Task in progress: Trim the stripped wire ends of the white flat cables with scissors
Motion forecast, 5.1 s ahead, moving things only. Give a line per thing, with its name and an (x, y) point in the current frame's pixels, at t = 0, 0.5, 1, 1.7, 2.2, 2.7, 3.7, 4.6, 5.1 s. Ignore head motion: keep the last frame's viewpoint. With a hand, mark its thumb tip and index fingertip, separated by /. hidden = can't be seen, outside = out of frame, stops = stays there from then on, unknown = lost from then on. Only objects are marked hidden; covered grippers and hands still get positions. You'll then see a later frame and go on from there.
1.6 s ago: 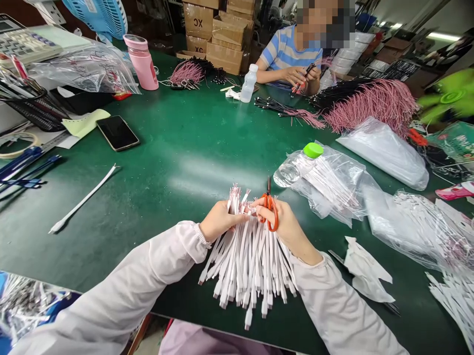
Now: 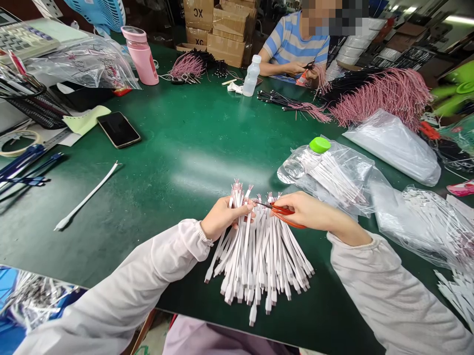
orange-handled scissors: (280, 211) (280, 211) (276, 198) (272, 199) (267, 209) (260, 212) (270, 209) (269, 205) (267, 205)
left hand: (259, 203)/(254, 209) (259, 205)/(254, 209) (255, 207)/(251, 208) (255, 207)/(249, 205) (255, 210)/(248, 210) (252, 200)/(244, 203) (254, 202)/(248, 203) (254, 206)/(244, 205) (253, 204)/(244, 207)
right hand: (273, 214)/(293, 218) (274, 214)/(293, 216) (264, 200)/(258, 195) (255, 201)/(261, 206) (260, 203)/(254, 201) (264, 206)/(248, 193) (260, 203)/(252, 197) (273, 204)/(268, 202) (276, 204)/(271, 204)

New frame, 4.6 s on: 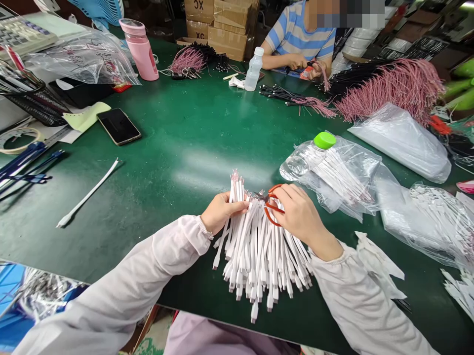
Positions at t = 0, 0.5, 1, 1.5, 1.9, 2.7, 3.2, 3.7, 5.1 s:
orange-handled scissors: (270, 202) (268, 203) (284, 196) (269, 196) stops
right hand: (275, 201)/(270, 199) (278, 201)/(273, 201) (274, 193)/(268, 188) (263, 193)/(256, 188) (259, 193)/(253, 185) (252, 193)/(255, 197) (275, 190)/(269, 184) (276, 187)/(270, 186) (275, 190)/(267, 187)

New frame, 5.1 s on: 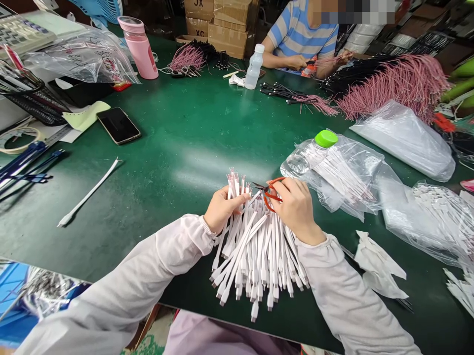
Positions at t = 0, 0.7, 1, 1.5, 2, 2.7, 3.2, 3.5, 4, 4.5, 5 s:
right hand: (276, 189)/(267, 186) (273, 188)/(268, 187) (261, 190)/(254, 178) (261, 190)/(255, 184) (267, 193)/(261, 191) (270, 193)/(265, 188) (269, 195)/(265, 193) (268, 191)/(263, 192) (263, 189)/(256, 178) (267, 189)/(258, 183) (269, 199)/(277, 205)

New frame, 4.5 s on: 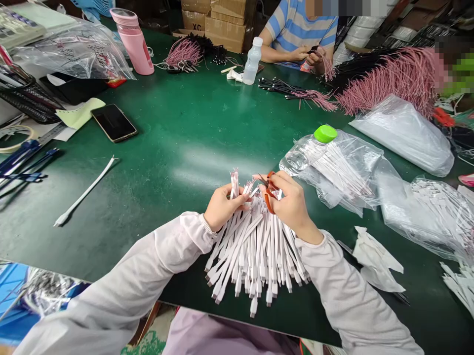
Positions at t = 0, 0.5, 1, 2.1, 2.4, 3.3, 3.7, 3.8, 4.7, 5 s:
orange-handled scissors: (268, 189) (273, 195) (276, 196) (277, 197) (276, 197) (262, 196) (270, 193) (272, 190) (259, 180) (273, 172)
left hand: (255, 195)/(247, 195) (252, 186)/(247, 189) (253, 186)/(251, 189) (253, 189)/(251, 190) (253, 188)/(251, 190) (249, 190)/(245, 193) (245, 183)/(246, 181) (246, 184)/(245, 184) (252, 188)/(247, 193) (253, 185)/(247, 192)
right hand: (265, 186)/(256, 180) (267, 196)/(276, 202) (276, 198)/(284, 205) (273, 198)/(287, 205) (273, 197)/(290, 204) (257, 194)/(252, 192) (262, 188)/(256, 186) (262, 186)/(255, 178) (246, 180)/(246, 179) (253, 171)/(254, 176)

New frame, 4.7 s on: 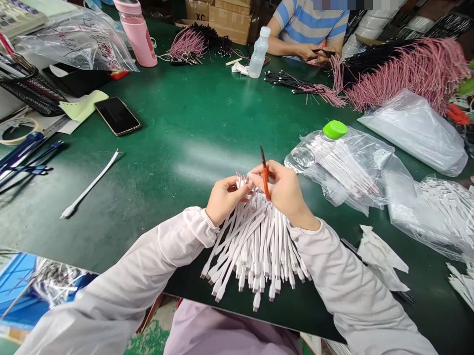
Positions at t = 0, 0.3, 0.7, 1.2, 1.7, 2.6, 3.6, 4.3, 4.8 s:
orange-handled scissors: (265, 177) (280, 168) (297, 166) (270, 179) (277, 181) (271, 186) (277, 189) (281, 188) (274, 185)
left hand: (258, 184)/(253, 189) (259, 181)/(253, 188) (255, 181)/(252, 181) (253, 176)/(255, 178) (256, 179)/(252, 184) (254, 177)/(253, 182) (257, 183)/(256, 184) (257, 183)/(258, 184) (255, 182)/(246, 190)
right hand: (252, 176)/(251, 175) (259, 167)/(260, 172) (280, 161)/(282, 172) (275, 179)/(270, 177) (267, 179)/(262, 176) (264, 186)/(260, 177) (279, 190)/(280, 196) (279, 187)/(289, 195) (265, 183)/(256, 175)

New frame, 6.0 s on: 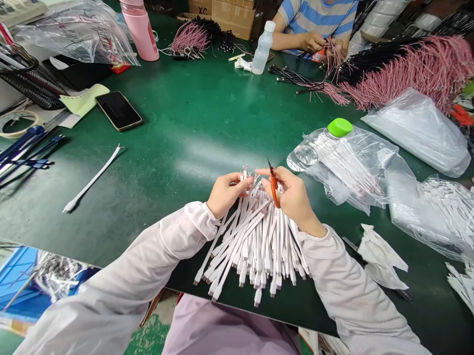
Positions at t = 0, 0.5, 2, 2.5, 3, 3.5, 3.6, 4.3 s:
orange-handled scissors: (274, 183) (272, 184) (272, 186) (268, 187) (278, 181) (267, 191) stops
single white flat cable: (213, 244) (213, 244) (212, 244) (212, 245) (212, 243) (223, 216) (223, 215) (226, 211)
left hand: (258, 179)/(251, 187) (261, 179)/(258, 188) (259, 181)/(253, 184) (260, 183)/(255, 187) (229, 199)/(223, 196) (245, 185)/(244, 186) (247, 185)/(245, 188) (248, 179)/(244, 183)
right hand: (264, 184)/(256, 174) (264, 181)/(257, 171) (264, 182)/(257, 172) (261, 184)/(256, 184) (269, 178)/(263, 173) (259, 188)/(250, 182) (259, 188)/(249, 178) (261, 187)/(253, 183)

